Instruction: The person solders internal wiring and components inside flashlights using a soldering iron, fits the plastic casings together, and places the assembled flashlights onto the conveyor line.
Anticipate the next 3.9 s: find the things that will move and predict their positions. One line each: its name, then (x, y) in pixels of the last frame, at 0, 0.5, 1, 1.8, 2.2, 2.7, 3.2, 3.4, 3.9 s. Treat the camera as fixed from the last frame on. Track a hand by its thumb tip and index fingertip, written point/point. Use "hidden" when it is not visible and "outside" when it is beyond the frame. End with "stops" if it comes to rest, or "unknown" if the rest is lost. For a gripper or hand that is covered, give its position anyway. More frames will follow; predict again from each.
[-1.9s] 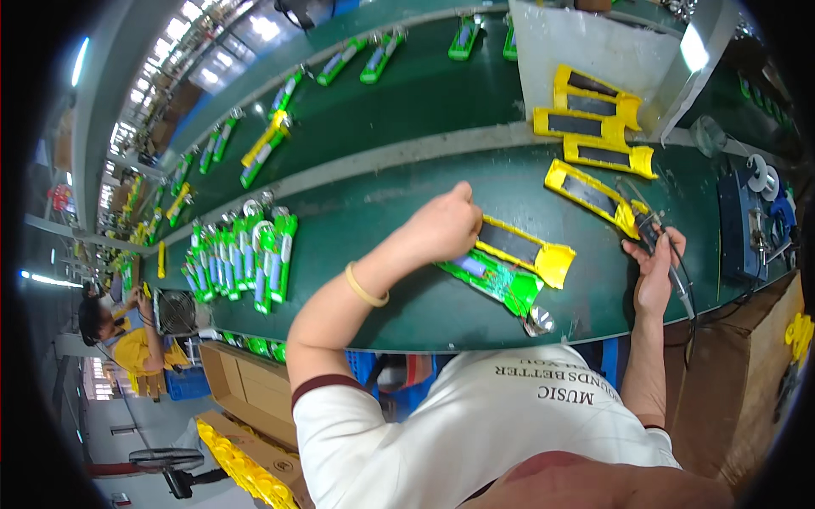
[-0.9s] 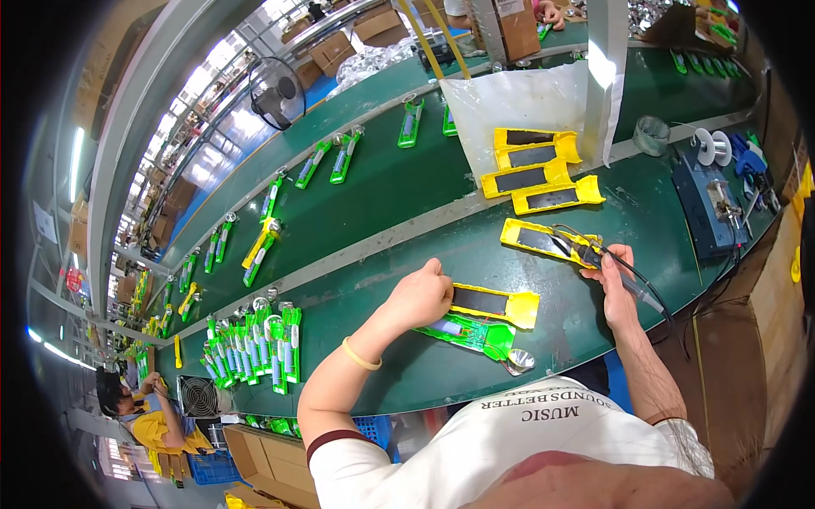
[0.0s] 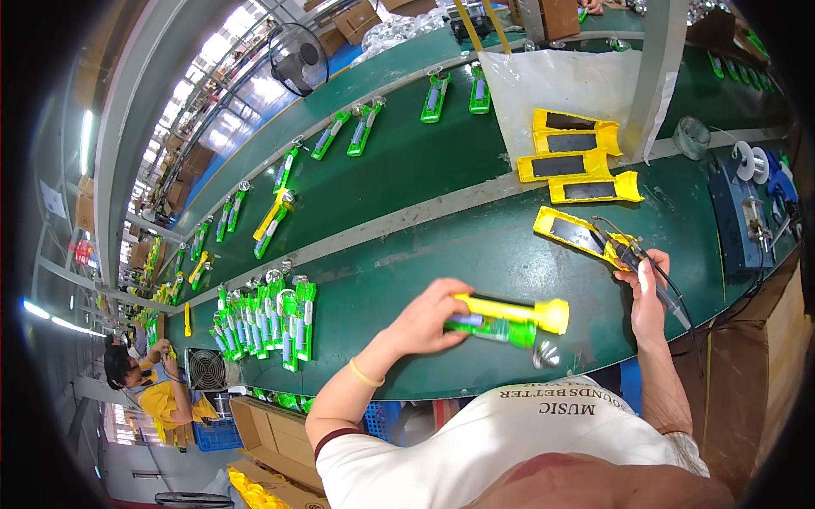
soldering iron: (641, 267) (639, 262) (626, 259) (657, 254) (656, 264) (631, 307) (624, 310) (627, 305) (641, 298)
green and yellow flashlight assembly: (499, 319) (397, 157) stops
green flashlight body with battery: (362, 130) (362, 130) (344, 127) (518, 302) (521, 298) (528, 295) (533, 293) (536, 292) (543, 290)
yellow casing with solar panel: (582, 238) (585, 231) (573, 224) (525, 268) (526, 265) (540, 259) stops
left hand: (464, 333)/(467, 310) (387, 156)/(380, 154) (350, 151)/(343, 148) (442, 290)/(440, 254) (491, 308)/(500, 274) (529, 304)/(531, 299) (531, 302)/(533, 295) (533, 302)/(535, 295) (540, 302)/(543, 292)
right hand: (647, 260)/(641, 256) (649, 264)/(646, 256) (629, 260)/(632, 252) (668, 256)/(663, 251) (669, 262)/(654, 255) (628, 303)/(638, 294) (609, 308)/(623, 297) (609, 305)/(625, 294) (631, 296)/(642, 288)

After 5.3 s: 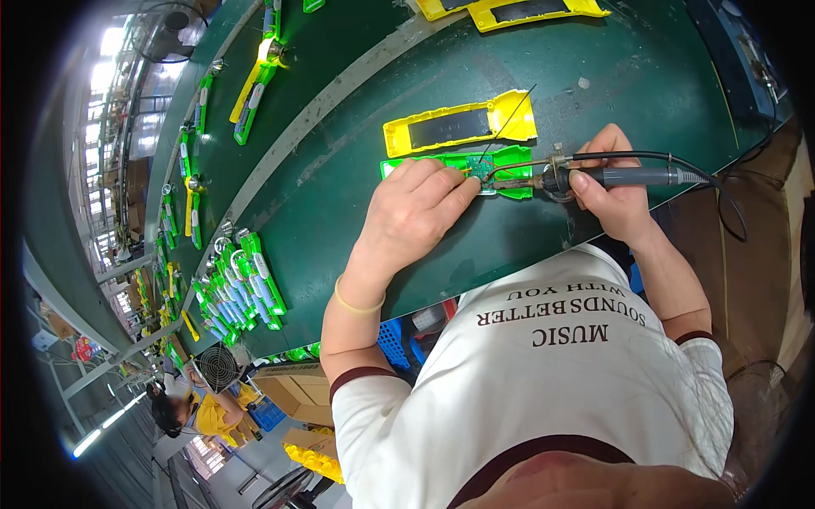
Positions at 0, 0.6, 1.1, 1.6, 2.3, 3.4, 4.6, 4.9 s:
soldering iron: (595, 177) (620, 169) (650, 151) (664, 125) (642, 136) (651, 129) (635, 99) (641, 108)
green flashlight body with battery: (461, 172) (470, 167) (511, 175) stops
yellow casing with solar panel: (458, 126) (458, 126) (458, 126) (474, 111) (493, 135) (506, 127) (536, 136) (538, 131)
left hand: (457, 198)/(470, 182) (464, 186)/(479, 176) (496, 129)/(489, 118) (504, 132)/(506, 121) (517, 142)/(511, 140) (530, 136)/(526, 131) (532, 135)/(526, 112) (490, 125)/(480, 109)
right hand: (571, 177)/(586, 166) (608, 162)/(622, 153) (656, 147)/(657, 141) (674, 122)/(668, 118) (621, 133)/(635, 123) (632, 124)/(645, 117) (634, 91)/(635, 89) (629, 101)/(638, 91)

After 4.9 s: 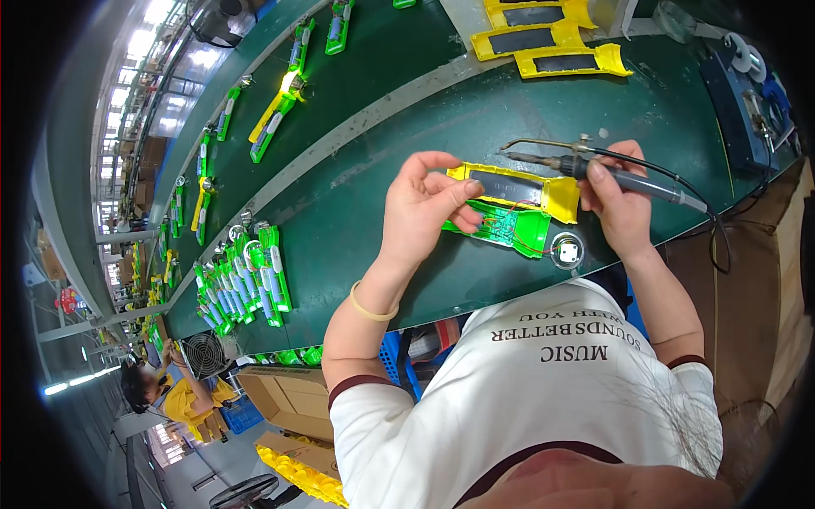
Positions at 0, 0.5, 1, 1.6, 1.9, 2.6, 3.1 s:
soldering iron: (604, 174) (570, 192) (561, 194) (593, 176) (660, 106) (651, 97) (638, 105)
green flashlight body with battery: (486, 225) (486, 225) (486, 225) (486, 225) (486, 225) (486, 225) (474, 211)
yellow casing with solar panel: (513, 190) (508, 185) (509, 184) (510, 187) (521, 190) (518, 187) (485, 190)
yellow casing with solar panel: (572, 62) (572, 62) (572, 62) (572, 62) (572, 62) (573, 77) (560, 86)
left hand: (469, 182)/(464, 168) (459, 185)/(460, 178) (459, 186)/(462, 180) (452, 185)/(457, 180) (461, 185)/(464, 179) (461, 167)/(461, 155) (445, 219)/(434, 187)
right hand: (592, 169)/(605, 159) (551, 190)/(568, 180) (541, 195)/(559, 183) (586, 167)/(595, 164) (676, 100)/(663, 91) (666, 86)/(644, 80) (657, 97)/(639, 92)

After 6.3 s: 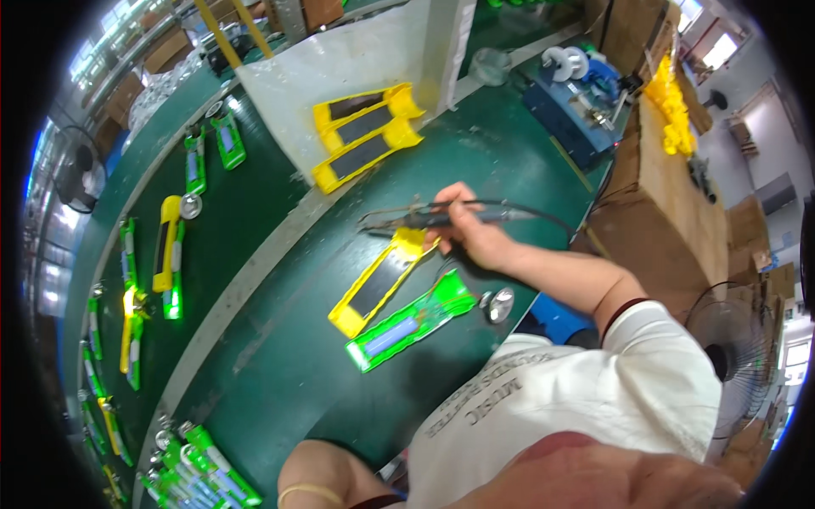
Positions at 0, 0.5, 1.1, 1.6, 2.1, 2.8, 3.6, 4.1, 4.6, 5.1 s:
right hand: (454, 198)/(437, 203) (445, 204)/(429, 210) (446, 200)/(433, 207) (449, 202)/(434, 209) (449, 201)/(435, 207) (443, 202)/(430, 207) (439, 208)/(429, 215) (437, 202)/(426, 209) (447, 192)/(432, 199) (448, 187)/(431, 191)

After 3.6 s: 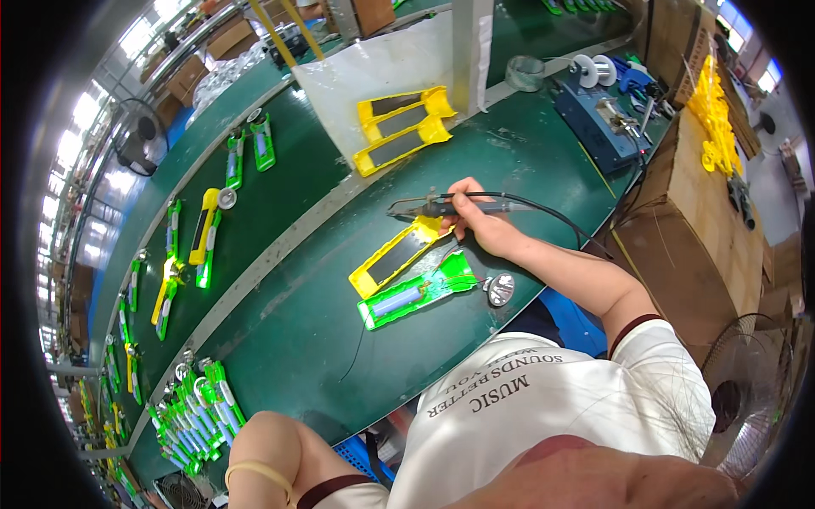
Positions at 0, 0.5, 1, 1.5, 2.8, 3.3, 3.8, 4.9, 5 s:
soldering iron: (456, 207) (459, 204) (462, 195) (465, 193) (434, 205) (455, 193) (471, 171) (472, 183) (450, 200)
yellow casing with solar panel: (399, 256) (396, 255) (404, 249) (401, 247) (388, 262) (405, 245) hidden (440, 221) (393, 254)
right hand: (457, 194)/(451, 202) (457, 190)/(450, 196) (466, 182)/(456, 188) (468, 177)/(455, 181) (444, 187)/(429, 195) (472, 174)/(454, 180) (474, 203)/(471, 182) (471, 185)/(460, 179) (454, 188)/(446, 194)

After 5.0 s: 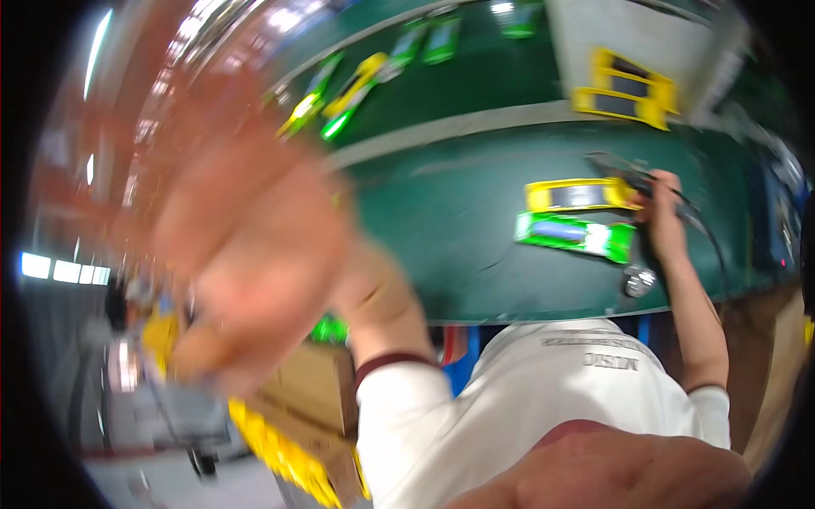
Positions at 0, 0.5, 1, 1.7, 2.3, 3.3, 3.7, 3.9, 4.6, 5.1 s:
soldering iron: (651, 186) (653, 203) (649, 200) (647, 210) (643, 193) (611, 221) (614, 214) (646, 219) (622, 290) (615, 298)
yellow casing with solar panel: (581, 195) (581, 203) (577, 203) (581, 213) (574, 200) (537, 225) (539, 221) (531, 223) stops
green flashlight body with battery: (573, 235) (573, 235) (573, 235) (573, 235) (573, 235) (573, 235) (573, 235) (518, 262) stops
left hand: (168, 438)/(42, 270) (164, 383)/(93, 349) (153, 413)/(109, 426) (318, 496)/outside (198, 321)/(185, 347) (156, 401)/(142, 432) (487, 291)/(501, 231) (481, 268)/(499, 230) (525, 276)/(529, 269) (523, 272)/(525, 264)
right hand: (661, 179)/(647, 179) (663, 192)/(649, 193) (660, 189)/(647, 189) (655, 205)/(649, 203) (653, 185)/(642, 186) (622, 208)/(611, 207) (626, 209)/(611, 203) (670, 222)/(649, 203) (624, 286)/(630, 282) (610, 293)/(624, 290)

